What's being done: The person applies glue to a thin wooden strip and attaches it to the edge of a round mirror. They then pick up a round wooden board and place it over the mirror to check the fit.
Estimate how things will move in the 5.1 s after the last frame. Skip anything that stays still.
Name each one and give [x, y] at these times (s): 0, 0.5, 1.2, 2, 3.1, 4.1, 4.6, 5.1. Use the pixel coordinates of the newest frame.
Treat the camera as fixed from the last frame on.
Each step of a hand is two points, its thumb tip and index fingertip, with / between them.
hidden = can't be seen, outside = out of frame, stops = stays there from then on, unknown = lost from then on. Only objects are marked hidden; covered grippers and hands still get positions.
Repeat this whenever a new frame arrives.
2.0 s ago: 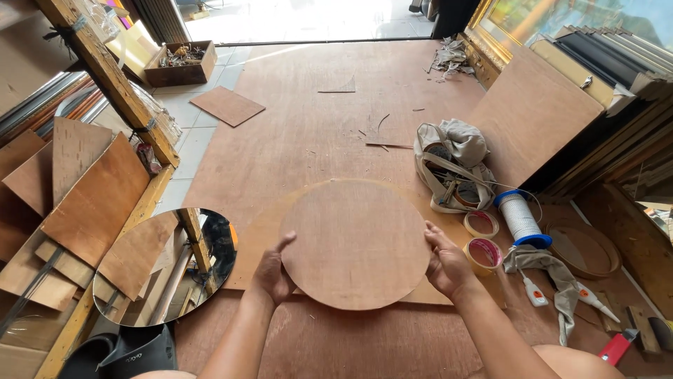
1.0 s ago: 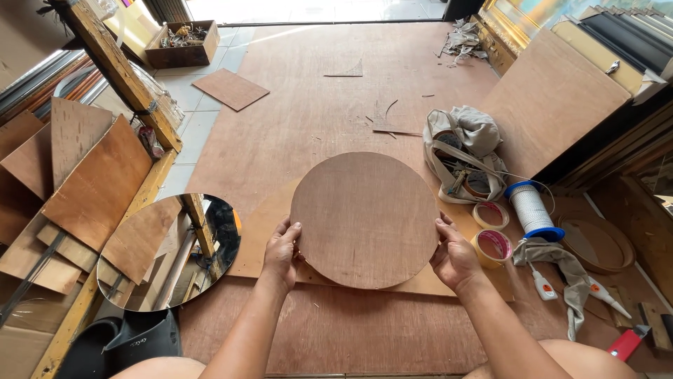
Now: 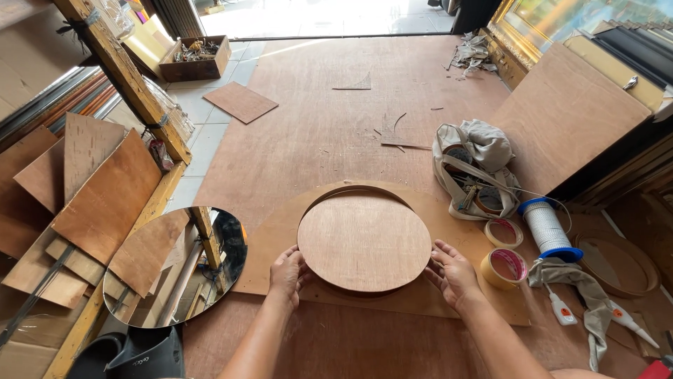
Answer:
round plywood board: [364, 241] [363, 240] [364, 238] [362, 242] [363, 243] [365, 243] [370, 254] [365, 251]
thin wooden ring frame: [363, 236] [363, 236] [364, 236] [362, 241] [362, 242] [364, 241] [370, 252] [365, 249]
left hand: [307, 257]/[302, 246] [308, 266]/[301, 252] [322, 262]/[299, 261] [348, 273]/[333, 277] [368, 277]/[351, 283] [331, 275]/[324, 280] [326, 269]/[318, 270] [327, 268]/[313, 263]
right hand: [430, 253]/[434, 242] [428, 259]/[434, 245] [420, 256]/[433, 250] [400, 261]/[404, 263] [382, 271]/[386, 281] [411, 262]/[415, 266] [427, 261]/[427, 262] [424, 265]/[423, 259]

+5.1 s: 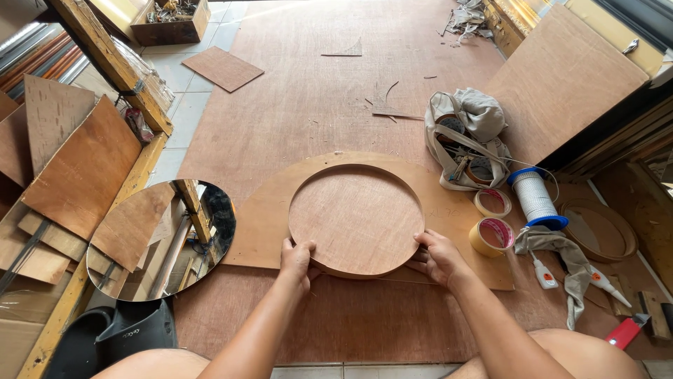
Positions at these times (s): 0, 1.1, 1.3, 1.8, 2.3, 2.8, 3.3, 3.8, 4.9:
round plywood board: [355, 223] [371, 219] [361, 230] [366, 236] [373, 227] [372, 244] [371, 227] [374, 224] [370, 236]
thin wooden ring frame: [355, 221] [371, 221] [361, 231] [366, 234] [373, 227] [372, 243] [372, 225] [374, 223] [370, 235]
left hand: [317, 241]/[302, 236] [288, 199]/[289, 182] [284, 205]/[282, 185] [282, 200]/[291, 202] [304, 211]/[302, 213] [299, 204]/[305, 206] [308, 216]/[302, 205] [307, 211]/[304, 204] [305, 210]/[302, 202]
right hand: [414, 236]/[413, 231] [442, 210]/[440, 188] [441, 217]/[440, 191] [443, 206]/[430, 212] [454, 200]/[421, 209] [450, 202]/[422, 210] [446, 202]/[422, 206] [446, 204]/[420, 206] [444, 210]/[423, 216]

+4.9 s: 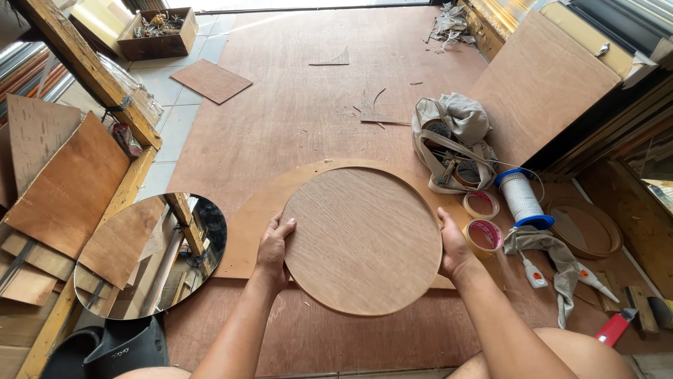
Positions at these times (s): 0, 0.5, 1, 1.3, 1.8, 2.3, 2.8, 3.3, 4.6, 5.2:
round plywood board: [362, 241] [364, 256] [359, 237] [359, 243] [362, 249] [359, 257] [358, 247] [359, 249] [360, 236] [363, 235]
thin wooden ring frame: [362, 240] [364, 255] [359, 237] [359, 243] [362, 249] [359, 257] [358, 246] [359, 248] [360, 236] [363, 235]
right hand: [434, 213]/[414, 219] [433, 208]/[412, 219] [429, 212]/[411, 219] [427, 210]/[409, 219] [428, 206]/[407, 218] [427, 209]/[413, 218] [420, 204]/[411, 217] [423, 207]/[413, 215] [427, 208]/[415, 212] [433, 207]/[414, 213]

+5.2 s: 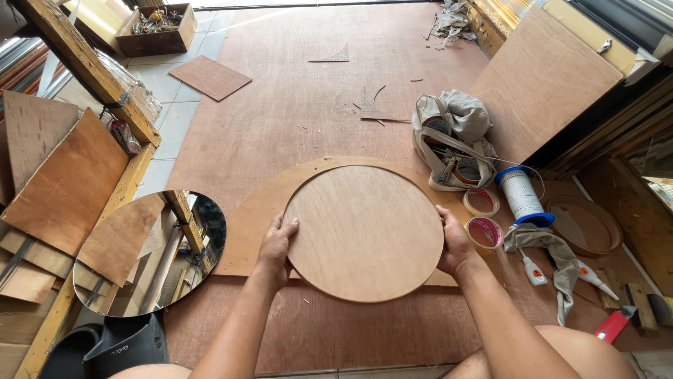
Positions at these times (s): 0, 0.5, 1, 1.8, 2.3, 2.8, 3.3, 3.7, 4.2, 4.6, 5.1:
left hand: [297, 219]/[292, 211] [308, 222]/[296, 217] [296, 215]/[292, 213] [298, 218]/[287, 211] [294, 215]/[292, 214] [293, 216]/[288, 213] [295, 219]/[289, 212] [292, 217]/[287, 209] [293, 218]/[286, 214] [292, 219]/[288, 212] [287, 206]/[274, 196]
right hand: [433, 205]/[414, 211] [425, 211]/[416, 216] [437, 201]/[409, 211] [425, 208]/[417, 213] [431, 206]/[410, 214] [431, 202]/[407, 211] [430, 206]/[406, 216] [433, 206]/[411, 213] [433, 201]/[409, 208] [428, 205]/[406, 215] [422, 213]/[405, 221]

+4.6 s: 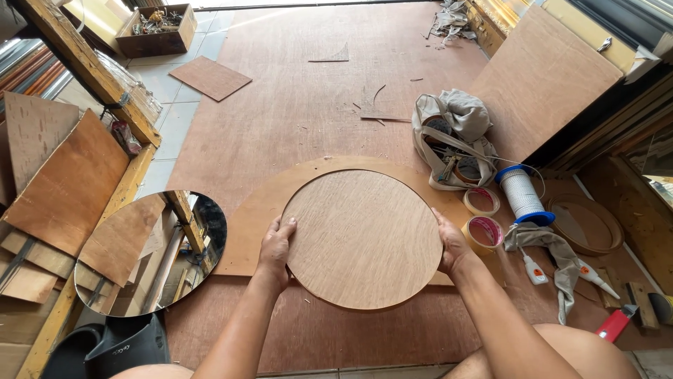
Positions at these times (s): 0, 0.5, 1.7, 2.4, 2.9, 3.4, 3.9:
left hand: [292, 219]/[288, 213] [287, 207]/[274, 197] [290, 216]/[290, 212] stops

